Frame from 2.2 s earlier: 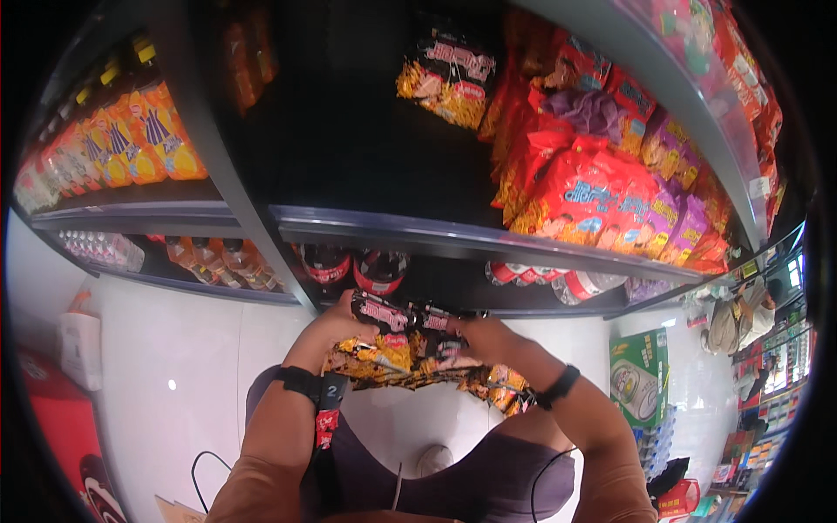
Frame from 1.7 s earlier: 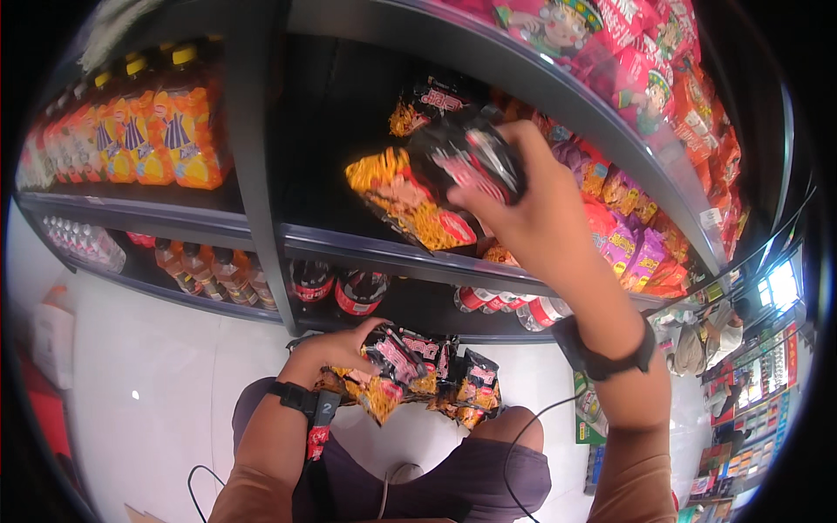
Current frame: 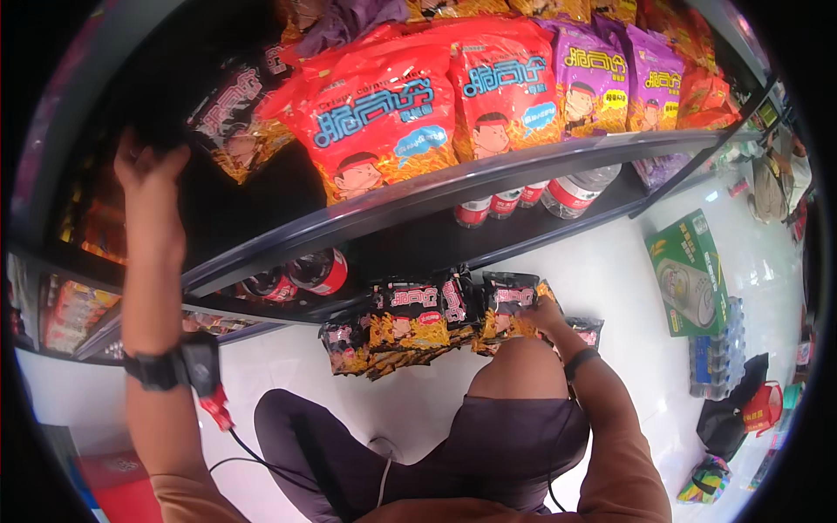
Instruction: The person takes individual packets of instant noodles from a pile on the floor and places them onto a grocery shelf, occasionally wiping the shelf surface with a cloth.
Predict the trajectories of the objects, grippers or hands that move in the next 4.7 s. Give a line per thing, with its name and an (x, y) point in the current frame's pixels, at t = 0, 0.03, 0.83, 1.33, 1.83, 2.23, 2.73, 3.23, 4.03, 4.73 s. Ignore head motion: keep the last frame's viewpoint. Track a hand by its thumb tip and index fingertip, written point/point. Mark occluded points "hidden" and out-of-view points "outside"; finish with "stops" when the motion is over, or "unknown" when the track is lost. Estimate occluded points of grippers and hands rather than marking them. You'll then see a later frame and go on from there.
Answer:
black and yellow noodle packet: (509, 311) (509, 310) (589, 307) (196, 188) (256, 106) hidden hidden hidden hidden hidden
black and yellow noodle packet: (408, 316) (408, 316) (422, 313) (328, 458) (194, 189) (258, 135) (259, 116) (245, 148) (245, 148) hidden
black and yellow noodle packet: hidden hidden hidden (391, 322) (391, 322) (391, 322) (391, 322) (398, 316) (336, 352) (252, 153)
left hand: (187, 146)/(151, 130) (187, 163)/(151, 138) (416, 313)/(382, 279) (265, 485)/(256, 443) (159, 217)/(148, 193) (230, 139)/(208, 137) (250, 123)/(236, 111) (234, 202)/(178, 164) (315, 375)/(270, 312) (238, 164)/(191, 146)
right hand: (514, 317)/(529, 309) (515, 317)/(527, 310) (596, 334)/(613, 312) (203, 195)/(202, 139) (261, 150)/(282, 77) (399, 357)/(349, 352) (448, 350)/(418, 346) (408, 328)/(418, 274) (383, 359)/(379, 334) (454, 353)/(447, 329)

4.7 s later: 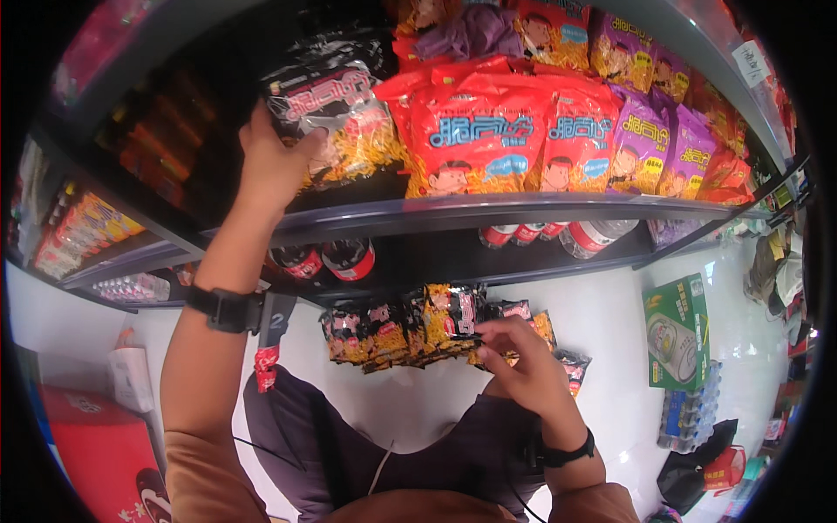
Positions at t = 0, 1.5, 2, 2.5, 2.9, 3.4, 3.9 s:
black and yellow noodle packet: (337, 126) (291, 132) hidden hidden hidden hidden hidden
black and yellow noodle packet: (451, 318) (362, 339) (300, 149) (320, 121) (324, 110) (338, 105) (332, 122)
left hand: (318, 132)/(268, 99) (371, 350)/(346, 280) (324, 160)/(269, 120) (318, 163)/(297, 112) (323, 141)/(296, 101) (342, 137)/(291, 83) (302, 185)/(279, 127)
right hand: (483, 354)/(481, 331) (414, 334)/(347, 289) (344, 232)/(331, 201) (319, 191)/(352, 179) (328, 174)/(351, 143) (324, 177)/(354, 154) (542, 279)/(524, 263)

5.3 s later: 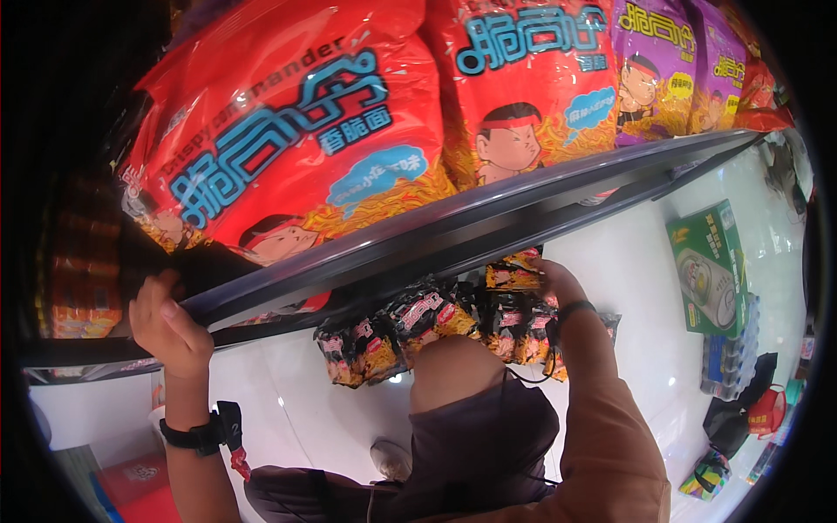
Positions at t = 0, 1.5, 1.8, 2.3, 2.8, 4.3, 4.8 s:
pair of black and yellow noodle packets: (515, 271) (617, 389) outside (43, 308) (141, 274) (135, 325) (135, 325)
left hand: (167, 299)/(174, 273) (179, 302)/(169, 283) (163, 499)/(177, 391) (62, 293)/(40, 226) (152, 282)/(139, 215) (110, 117)/(166, 103) (49, 200)/(91, 159)
right hand: (528, 261)/(528, 270) (682, 432)/(660, 397) outside (161, 413)/(153, 415) (284, 398)/(283, 395) (382, 288)/(341, 250) (459, 297)/(380, 269)

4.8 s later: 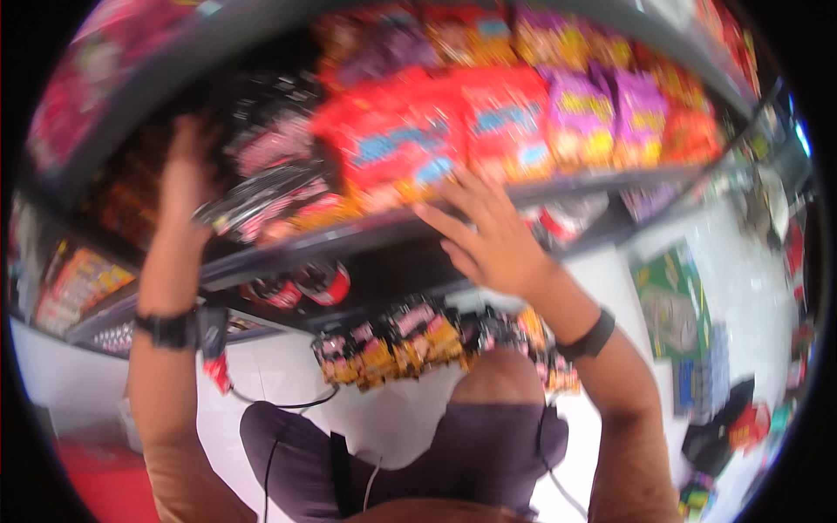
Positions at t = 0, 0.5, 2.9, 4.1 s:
black and yellow noodle packet: hidden hidden (535, 367) (309, 244)
left hand: (188, 117)/(214, 114) (171, 185)/(192, 164) (378, 446)/(370, 414) (119, 282)/(126, 267)
right hand: (463, 246)/(433, 209) (561, 337)/(551, 325) (543, 366)/(527, 364) (293, 270)/(305, 218)

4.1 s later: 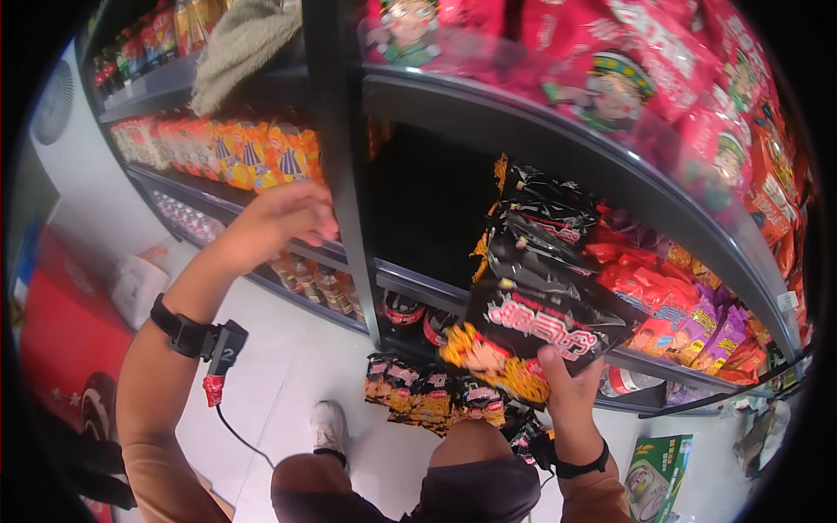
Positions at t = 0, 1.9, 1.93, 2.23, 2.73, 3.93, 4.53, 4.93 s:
black and yellow noodle packet: (539, 329) (472, 137) (471, 146) stops
bunch of black and yellow noodle packets: hidden (411, 378) (411, 378) (411, 378) (404, 384) (411, 393) (254, 266) (314, 160)
left hand: (314, 216)/(331, 207) (438, 133)/(443, 132) (432, 135)/(439, 133) (366, 110)/(391, 127) (370, 358)/(375, 344) (389, 397)/(394, 368) (226, 290)/(220, 264) (306, 164)/(293, 131)
right hand: (541, 351)/(562, 317) (547, 453)/(551, 432) (543, 450)/(547, 429) (479, 429)/(478, 413) (424, 391)/(456, 378) (413, 400)/(427, 377) (406, 431)/(425, 371) (436, 418)/(450, 376)

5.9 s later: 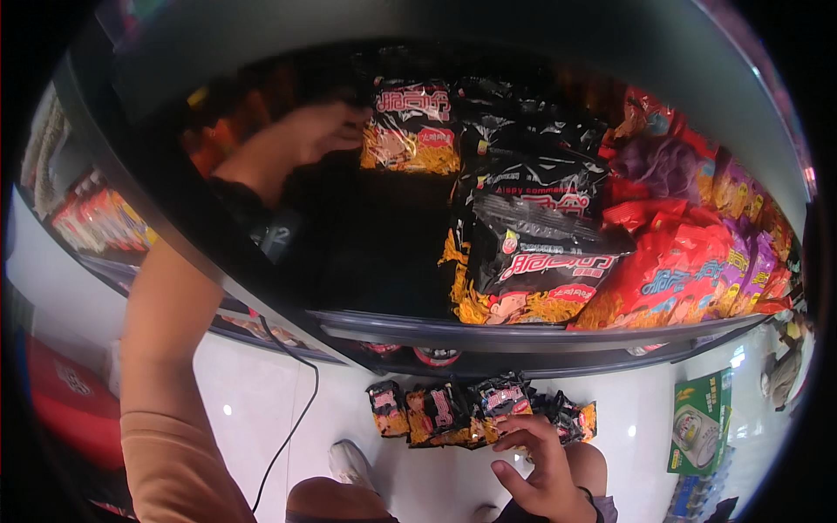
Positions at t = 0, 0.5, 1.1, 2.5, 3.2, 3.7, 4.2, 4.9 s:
bunch of black and yellow noodle packets: (409, 127) (393, 153) (393, 153) (393, 153) hidden hidden hidden hidden
bunch of black and yellow noodle packets: (435, 412) (435, 412) (432, 411) (164, 324) (353, 162) (399, 144) (399, 144) hidden
left hand: (368, 108)/(357, 100) (159, 246)/(185, 220) (392, 411)/(377, 404) (151, 364)/(148, 335) (327, 151)/(326, 120) (357, 136)/(357, 127) (177, 360)/(183, 346) (466, 421)/(465, 407)
right hand: (493, 466)/(512, 422) (432, 440)/(431, 420) (440, 420)/(454, 374) (413, 447)/(408, 410) (443, 456)/(442, 427) (460, 446)/(460, 419) (470, 402)/(474, 387) (503, 403)/(534, 384)

